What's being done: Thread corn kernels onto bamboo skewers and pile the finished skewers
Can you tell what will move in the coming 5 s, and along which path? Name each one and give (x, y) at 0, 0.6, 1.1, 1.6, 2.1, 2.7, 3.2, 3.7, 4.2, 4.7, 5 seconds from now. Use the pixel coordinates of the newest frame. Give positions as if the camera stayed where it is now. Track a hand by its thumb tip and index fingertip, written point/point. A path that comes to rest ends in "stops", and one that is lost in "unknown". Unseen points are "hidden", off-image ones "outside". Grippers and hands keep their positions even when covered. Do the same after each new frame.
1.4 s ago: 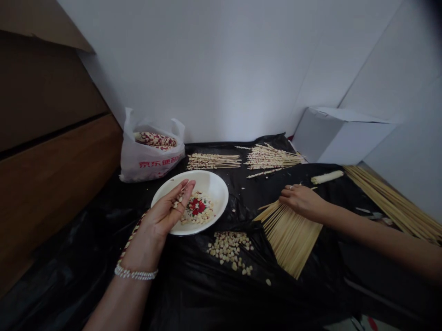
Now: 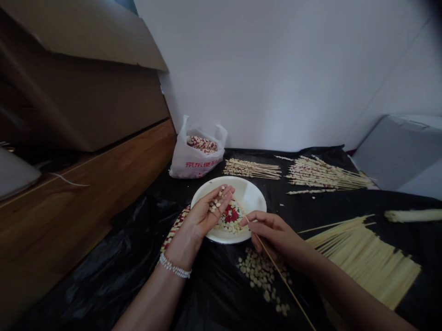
handful of corn kernels: (217, 202) (220, 205) (220, 207) (220, 208) (222, 207) (230, 213) (222, 208) (220, 206) (222, 208) stops
left hand: (221, 194)/(224, 184) (225, 194)/(225, 184) (226, 194)/(227, 185) (227, 195)/(228, 188) (228, 194)/(230, 188) (239, 203)/(240, 198) (229, 199)/(230, 187) (227, 193)/(228, 186) (230, 197)/(229, 189) (235, 200)/(235, 194) (233, 200)/(233, 192)

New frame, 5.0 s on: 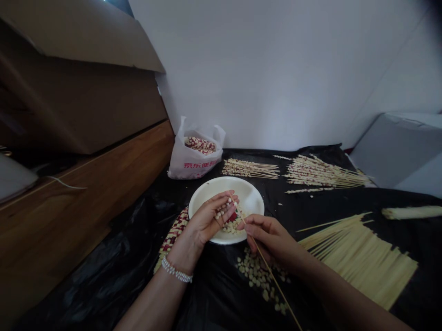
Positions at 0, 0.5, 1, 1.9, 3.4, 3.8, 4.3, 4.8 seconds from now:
left hand: (231, 200)/(231, 193) (229, 201)/(227, 188) (229, 200)/(227, 189) (228, 198)/(227, 189) (234, 199)/(237, 196) (231, 195)/(236, 196) (228, 207)/(230, 188) (222, 193)/(223, 188)

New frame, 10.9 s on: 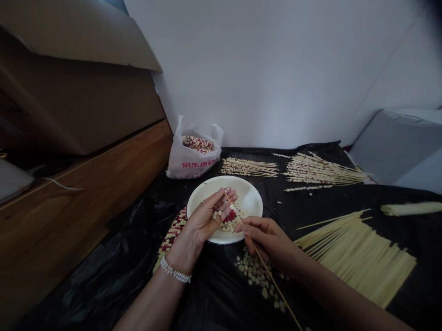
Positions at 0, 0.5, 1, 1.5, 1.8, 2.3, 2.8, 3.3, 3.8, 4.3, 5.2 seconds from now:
bamboo skewer: (255, 246) (253, 244) (249, 234) (246, 223) (247, 221) (248, 223) (243, 225) (243, 227) (241, 235) (240, 238) (248, 234)
handful of corn kernels: (219, 211) (219, 210) (215, 207) (223, 213) (228, 221) (213, 207) (212, 206) (210, 205) (207, 205) stops
left hand: (225, 190)/(229, 189) (228, 195)/(230, 191) (222, 189)/(224, 187) (231, 196)/(235, 194) (243, 205)/(247, 205) (219, 208)/(220, 190) unknown
right hand: (241, 224)/(235, 232) (241, 225)/(237, 234) (242, 224)/(236, 237) (243, 223)/(240, 238) (244, 218)/(241, 232) (244, 219)/(238, 231) (242, 224)/(234, 237) (241, 225)/(235, 238) (238, 234)/(235, 249) (237, 237)/(235, 252) (243, 229)/(239, 245)

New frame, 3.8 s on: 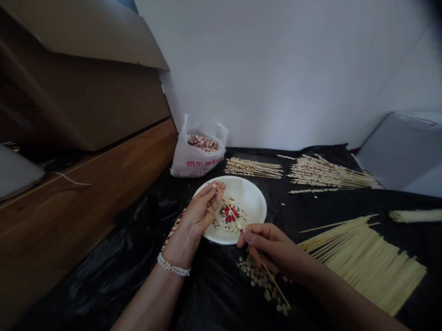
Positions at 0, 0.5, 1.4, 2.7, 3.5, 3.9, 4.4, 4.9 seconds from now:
bamboo skewer: (245, 235) (244, 238) (252, 235) (245, 237) (251, 224) (250, 227) (245, 237) (245, 239)
handful of corn kernels: (211, 204) (210, 204) (211, 205) (213, 204) (230, 218) (217, 205) (211, 203) (210, 205)
left hand: (217, 190)/(217, 183) (214, 188)/(214, 182) (218, 189)/(218, 183) (215, 186)/(218, 182) (240, 202)/(245, 198) (222, 198)/(223, 186) (215, 191)/(215, 182) (216, 190)/(215, 183)
right hand: (242, 235)/(239, 249) (241, 238)/(239, 253) (247, 229)/(243, 245) (240, 236)/(237, 251) (248, 223)/(243, 234) (246, 224)/(241, 238) (241, 235)/(238, 250) (241, 236)/(238, 252)

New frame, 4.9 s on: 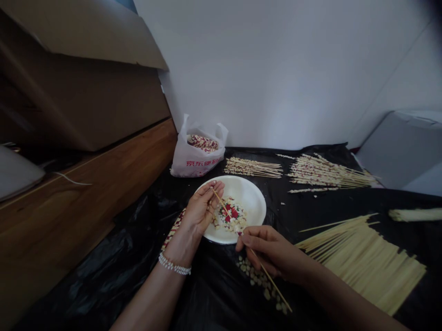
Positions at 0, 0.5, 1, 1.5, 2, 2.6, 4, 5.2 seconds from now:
bamboo skewer: (244, 238) (243, 240) (240, 241) (243, 236) (243, 238) (243, 237) (253, 225) (243, 242)
left hand: (216, 189)/(215, 182) (216, 189)/(215, 183) (217, 189)/(216, 184) (207, 183)/(215, 180) (213, 184)/(216, 180) (216, 186)/(218, 179) (219, 198)/(220, 190) (212, 189)/(210, 180)
right hand: (240, 235)/(237, 251) (240, 235)/(236, 251) (237, 238)/(234, 253) (240, 235)/(236, 249) (240, 235)/(236, 250) (239, 235)/(235, 251) (248, 220)/(244, 234) (239, 239)/(237, 255)

